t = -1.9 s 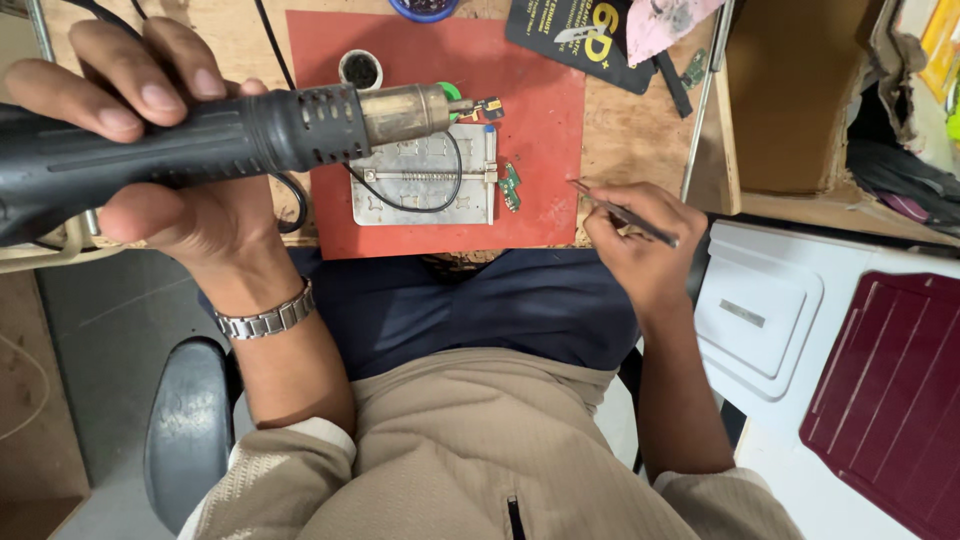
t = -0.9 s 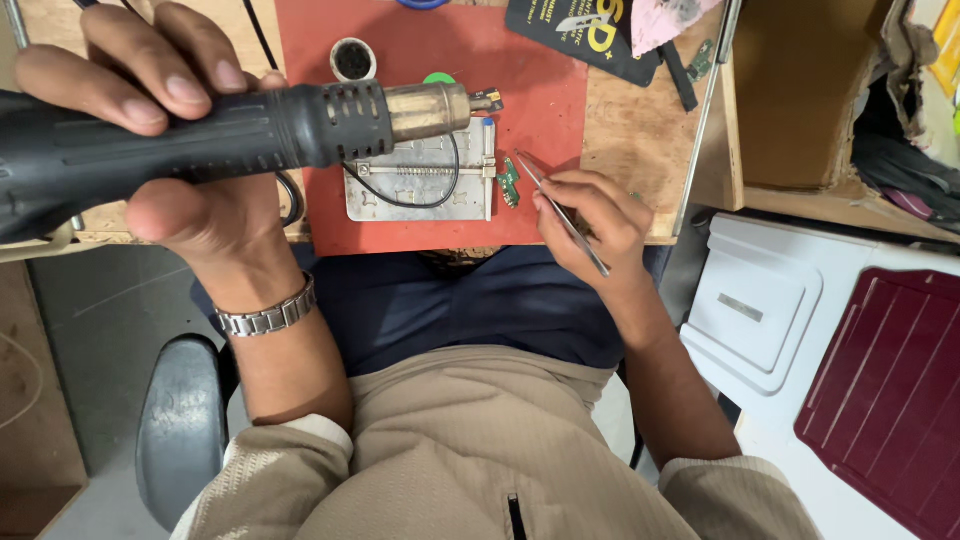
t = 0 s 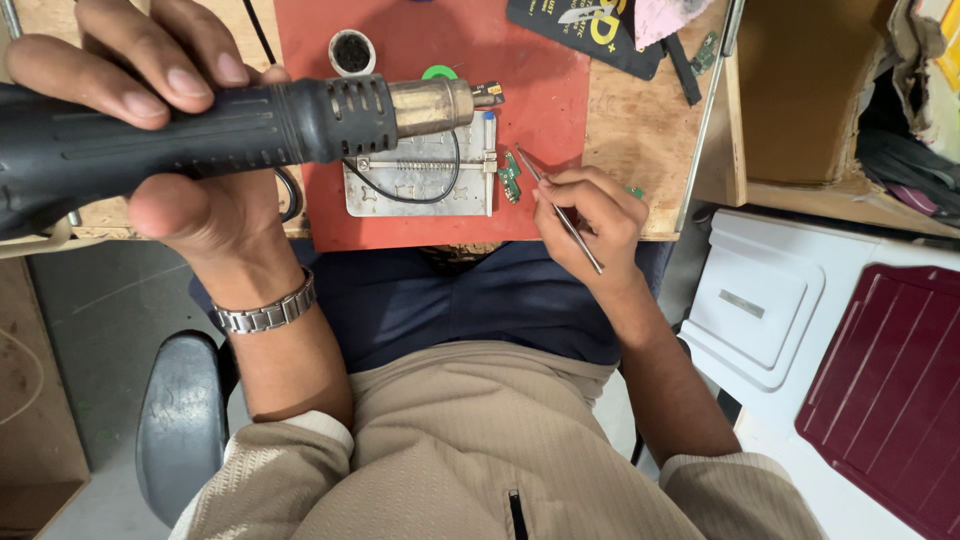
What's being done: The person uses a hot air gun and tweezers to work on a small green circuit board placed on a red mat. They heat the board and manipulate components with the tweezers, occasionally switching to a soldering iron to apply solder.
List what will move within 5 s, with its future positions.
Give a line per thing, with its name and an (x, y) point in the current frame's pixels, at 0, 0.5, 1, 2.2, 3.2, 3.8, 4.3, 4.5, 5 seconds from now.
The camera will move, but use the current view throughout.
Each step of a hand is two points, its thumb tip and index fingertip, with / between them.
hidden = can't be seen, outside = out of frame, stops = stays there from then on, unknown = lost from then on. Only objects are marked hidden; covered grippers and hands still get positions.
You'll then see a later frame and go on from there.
black hot air gun: (216, 133) (248, 203) (327, 174) (367, 219) (298, 173) (321, 170) (329, 176) stops
metal tweezers: (559, 212) (582, 231) (581, 231) (571, 246) stops
left hand: (178, 227)/(158, 109) (299, 288)/(296, 186) (333, 232)/(329, 102) (359, 367)/(400, 165) (224, 258)/(293, 198) (208, 309)/(311, 120) (186, 382)/(327, 88) (178, 382)/(323, 90) (170, 369)/(316, 70)
right hand: (541, 188)/(552, 190) (560, 213)/(569, 205) (560, 212)/(569, 204) (546, 220)/(559, 216) stops

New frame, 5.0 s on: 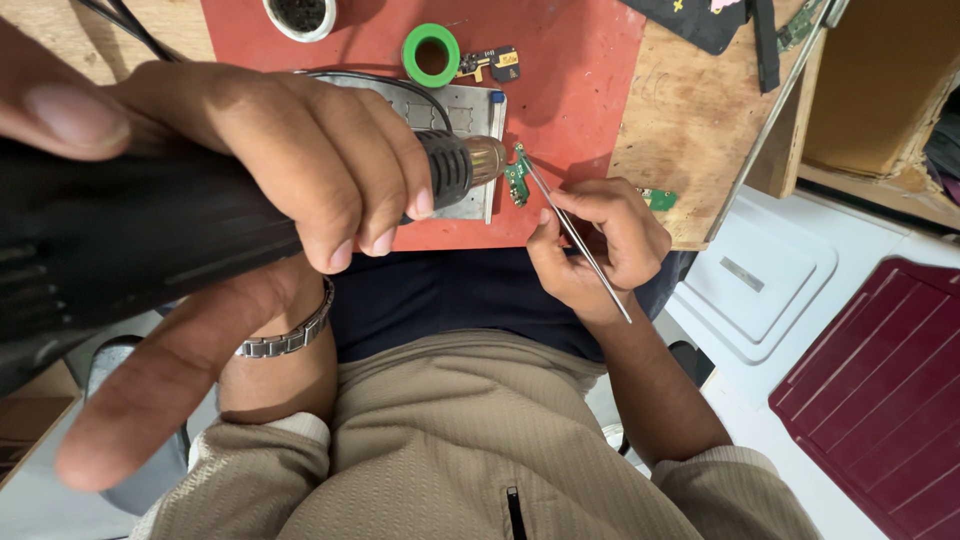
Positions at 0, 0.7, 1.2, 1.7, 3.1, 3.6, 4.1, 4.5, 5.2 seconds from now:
metal tweezers: (574, 235) (573, 240) (570, 239) (566, 240) (617, 239) (602, 233) (592, 231) (578, 238) (574, 235)
right hand: (543, 205)/(563, 198) (547, 203)/(563, 200) (545, 203)/(560, 199) (544, 206)/(553, 193) (588, 206)/(592, 194) (573, 195)/(576, 186) (579, 200)/(569, 184) (574, 201)/(560, 187) (551, 193)/(557, 202)

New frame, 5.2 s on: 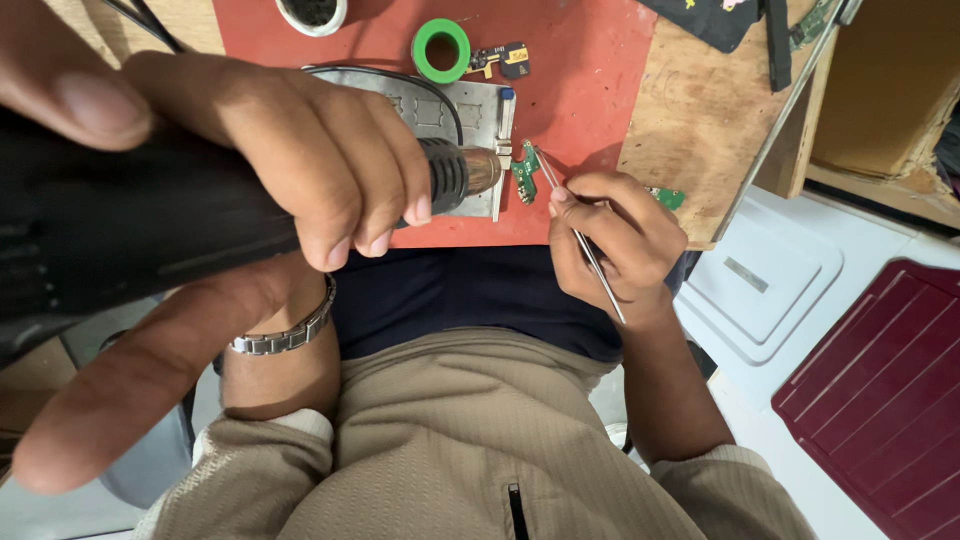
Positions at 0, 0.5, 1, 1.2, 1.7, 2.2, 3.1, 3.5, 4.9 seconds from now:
left hand: outside/(160, 84) (3, 524)/(158, 74) (25, 500)/(162, 84) (32, 495)/(166, 81) (20, 482)/(101, 99) (52, 344)/(235, 188) (10, 474)/(102, 91) (37, 488)/(155, 77) (106, 273)/(262, 179)
right hand: (558, 192)/(564, 202) (558, 195)/(567, 205) (558, 202)/(567, 197) (562, 203)/(567, 196) (568, 197)/(578, 188) (574, 191)/(585, 180) (567, 191)/(578, 182) (552, 209)/(566, 194) (554, 207)/(569, 194)

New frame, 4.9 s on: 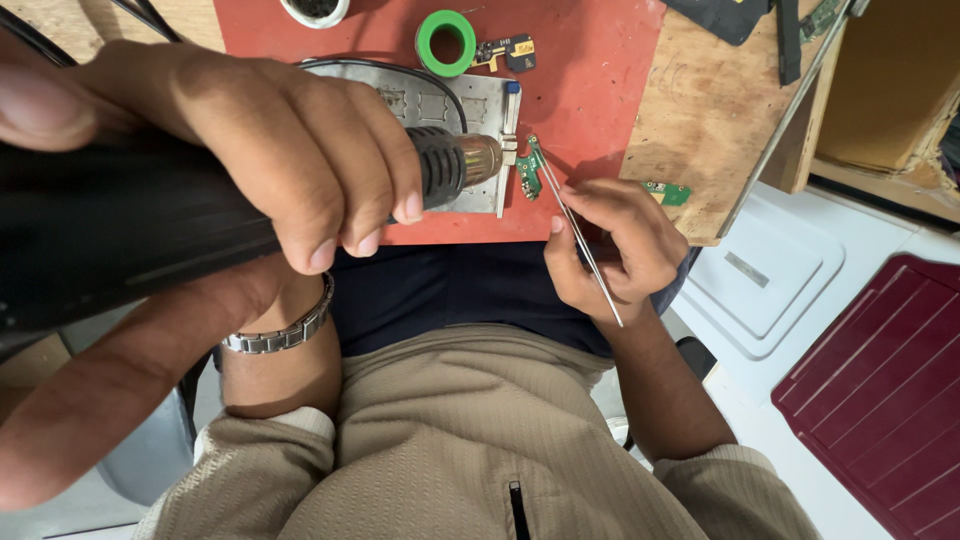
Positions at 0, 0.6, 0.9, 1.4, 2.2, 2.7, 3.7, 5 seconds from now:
left hand: (107, 282)/(265, 183) (117, 277)/(240, 146) (70, 363)/(201, 115) (32, 501)/(154, 92) (103, 406)/(244, 148) (114, 270)/(271, 187) (94, 324)/(258, 192) (100, 268)/(258, 212)
right hand: (558, 207)/(573, 193) (565, 210)/(575, 194) (569, 212)/(574, 193) (576, 219)/(571, 188) (569, 193)/(574, 184) (564, 201)/(567, 193) stops

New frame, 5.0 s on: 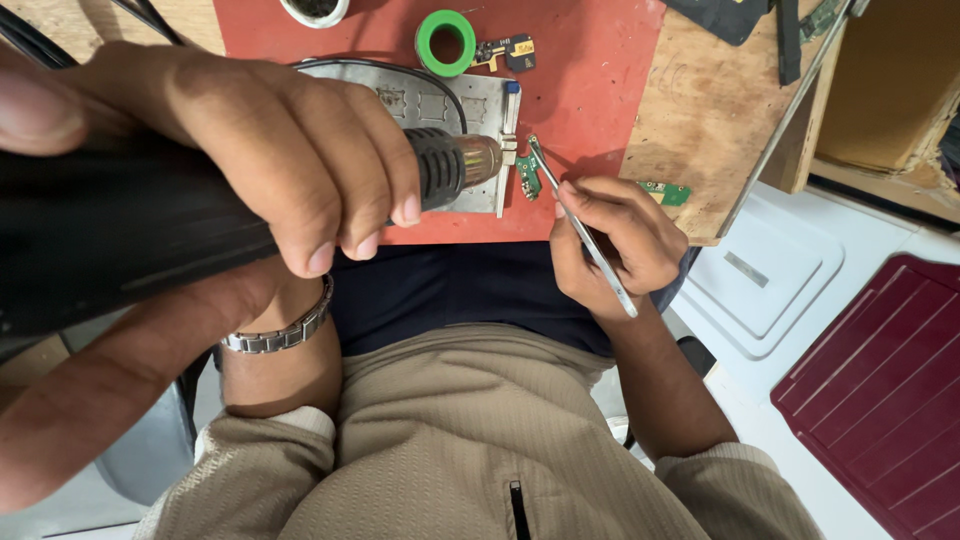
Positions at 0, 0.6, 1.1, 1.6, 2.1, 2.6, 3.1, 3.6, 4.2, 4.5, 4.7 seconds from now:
left hand: (98, 270)/(258, 213) (82, 199)/(265, 228) (85, 151)/(261, 229) (100, 228)/(263, 247) (88, 220)/(257, 211) (127, 159)/(284, 217) (126, 169)/(279, 203) (120, 157)/(276, 215) (77, 257)/(248, 213) (98, 273)/(264, 222) (105, 285)/(273, 214)

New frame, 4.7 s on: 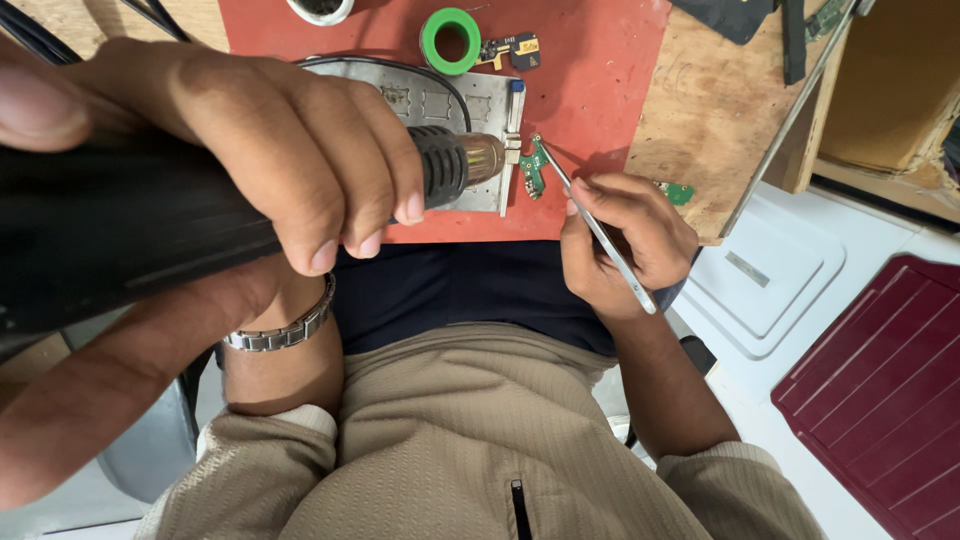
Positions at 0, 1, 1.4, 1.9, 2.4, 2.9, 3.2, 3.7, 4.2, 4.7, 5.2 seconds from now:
left hand: (113, 285)/(279, 215) (90, 300)/(268, 198) (54, 410)/(236, 174) (73, 379)/(206, 140) (119, 289)/(262, 171) (99, 316)/(256, 180) (72, 319)/(253, 176) (126, 282)/(238, 198) (43, 425)/(195, 145) (38, 460)/(165, 112) (59, 336)/(233, 191)

